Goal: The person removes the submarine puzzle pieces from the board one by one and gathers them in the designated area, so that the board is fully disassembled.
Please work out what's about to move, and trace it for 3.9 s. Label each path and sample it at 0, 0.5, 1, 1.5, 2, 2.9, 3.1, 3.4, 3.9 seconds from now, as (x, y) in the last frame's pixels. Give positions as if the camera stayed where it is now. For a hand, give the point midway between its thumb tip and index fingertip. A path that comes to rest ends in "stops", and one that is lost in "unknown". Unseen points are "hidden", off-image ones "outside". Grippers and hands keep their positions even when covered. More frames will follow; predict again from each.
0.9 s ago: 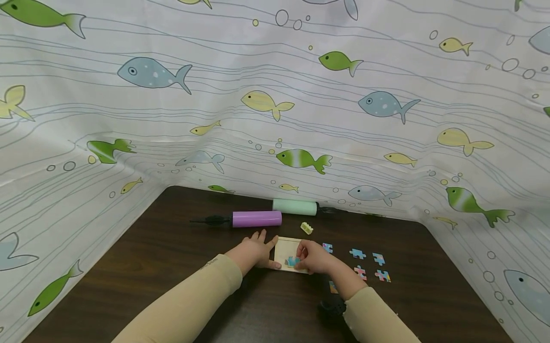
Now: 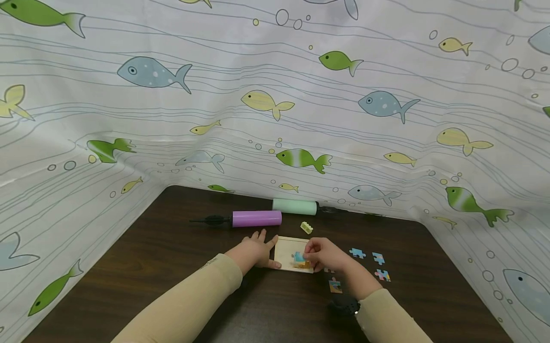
blue and orange puzzle piece: (299, 259) (348, 271) (368, 294) stops
right hand: (301, 257) (349, 271) (367, 289) (332, 269) (301, 263) (303, 263) (304, 261) (310, 260) unknown

